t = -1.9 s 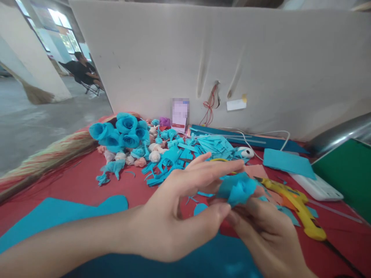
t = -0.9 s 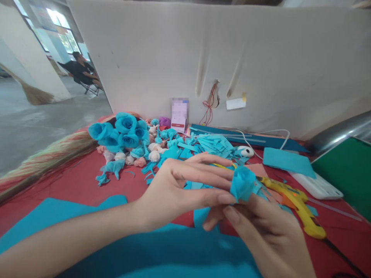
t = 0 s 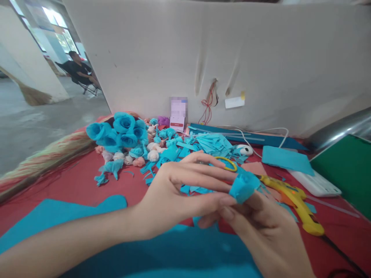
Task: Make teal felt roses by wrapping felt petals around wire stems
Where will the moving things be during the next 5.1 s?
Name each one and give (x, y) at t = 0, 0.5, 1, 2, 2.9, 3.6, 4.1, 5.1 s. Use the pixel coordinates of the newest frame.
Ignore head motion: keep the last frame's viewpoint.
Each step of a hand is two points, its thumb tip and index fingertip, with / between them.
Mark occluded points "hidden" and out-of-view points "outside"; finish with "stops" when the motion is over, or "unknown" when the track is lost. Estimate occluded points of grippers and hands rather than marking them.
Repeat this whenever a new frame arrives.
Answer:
teal felt rosebud: (243, 186) (242, 186) (243, 186) (232, 183) (223, 209) (222, 205) (221, 203) (218, 204)
left hand: (235, 202)/(252, 205) (239, 207)/(255, 203) (237, 205)/(258, 203) (242, 202)/(234, 196) (234, 237)/(250, 204) (232, 229)/(243, 214) (235, 226)/(233, 217) (236, 224)/(240, 217)
right hand: (214, 202)/(207, 209) (215, 204)/(206, 215) (214, 202)/(207, 214) (220, 202)/(215, 229) (234, 227)/(245, 259) (232, 225)/(251, 268) unknown

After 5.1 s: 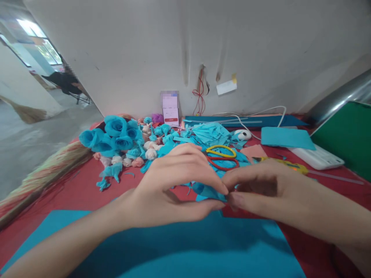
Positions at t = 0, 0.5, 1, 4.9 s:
teal felt rosebud: (209, 192) (209, 198) (222, 200) (221, 203)
left hand: (226, 209)/(227, 202) (229, 214)/(224, 207) (223, 208)/(218, 210) unknown
right hand: (221, 198)/(213, 204) (223, 202)/(224, 216) (222, 207)/(232, 223) (225, 211)/(226, 218)

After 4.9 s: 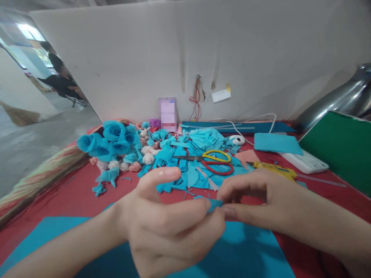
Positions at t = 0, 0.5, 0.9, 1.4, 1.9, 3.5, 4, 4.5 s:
teal felt rosebud: (213, 205) (215, 203) (210, 198) (216, 198) (222, 198) hidden (210, 197) hidden
yellow hot glue gun: (279, 171) (279, 171) (279, 171) (279, 171) (293, 177) (314, 161) (293, 181) (271, 202)
right hand: (217, 212)/(218, 219) (219, 209)/(216, 218) (228, 174)/(222, 179) (291, 164)/(299, 169) (296, 182)/(299, 184) (310, 177)/(315, 171) unknown

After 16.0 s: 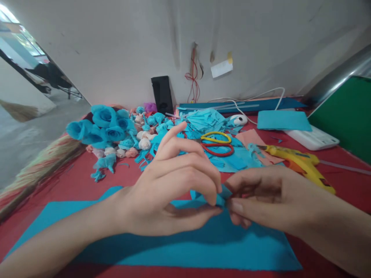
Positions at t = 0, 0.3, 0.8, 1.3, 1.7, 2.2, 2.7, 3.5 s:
teal felt rosebud: (216, 196) (213, 179) (217, 169) (216, 168) (215, 167) (214, 169) (213, 170) (218, 161)
left hand: (223, 205)/(211, 205) (218, 201)/(225, 173) (225, 188)/(229, 207) (222, 185)/(225, 211) (222, 185)/(220, 208) (220, 185)/(216, 211) (215, 184)/(218, 208) (216, 182)/(218, 170)
right hand: (227, 206)/(225, 205) (220, 197)/(226, 198) (222, 186)/(229, 192) (220, 186)/(225, 188) (217, 187)/(224, 192) (212, 185)/(218, 190) (213, 189)/(217, 184) (216, 176)/(219, 186)

